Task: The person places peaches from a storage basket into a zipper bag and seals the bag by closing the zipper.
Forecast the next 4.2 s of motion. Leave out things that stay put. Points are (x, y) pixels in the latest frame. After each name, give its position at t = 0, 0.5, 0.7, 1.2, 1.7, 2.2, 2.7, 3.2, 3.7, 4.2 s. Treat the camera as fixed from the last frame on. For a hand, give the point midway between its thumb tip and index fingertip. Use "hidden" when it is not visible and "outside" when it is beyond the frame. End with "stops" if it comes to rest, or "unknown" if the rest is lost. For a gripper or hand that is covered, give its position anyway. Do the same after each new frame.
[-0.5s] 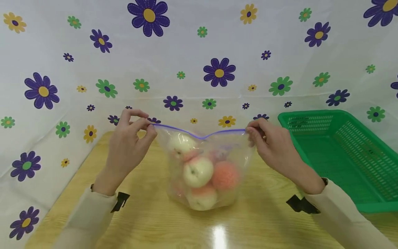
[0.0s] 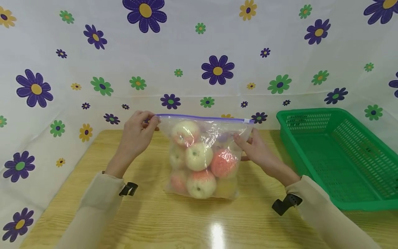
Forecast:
clear zipper bag of peaches: (203, 158) (203, 157) (208, 158) (207, 158) (208, 160) (219, 154) (215, 157) (199, 163) (200, 164) (189, 160)
left hand: (155, 121) (144, 121) (140, 131) (141, 145) (150, 149) (154, 153) (160, 157) (156, 157) (157, 160) (151, 156)
right hand: (227, 131) (221, 141) (224, 141) (225, 154) (190, 160) (218, 147) (210, 154) (182, 163) (209, 162) (196, 157)

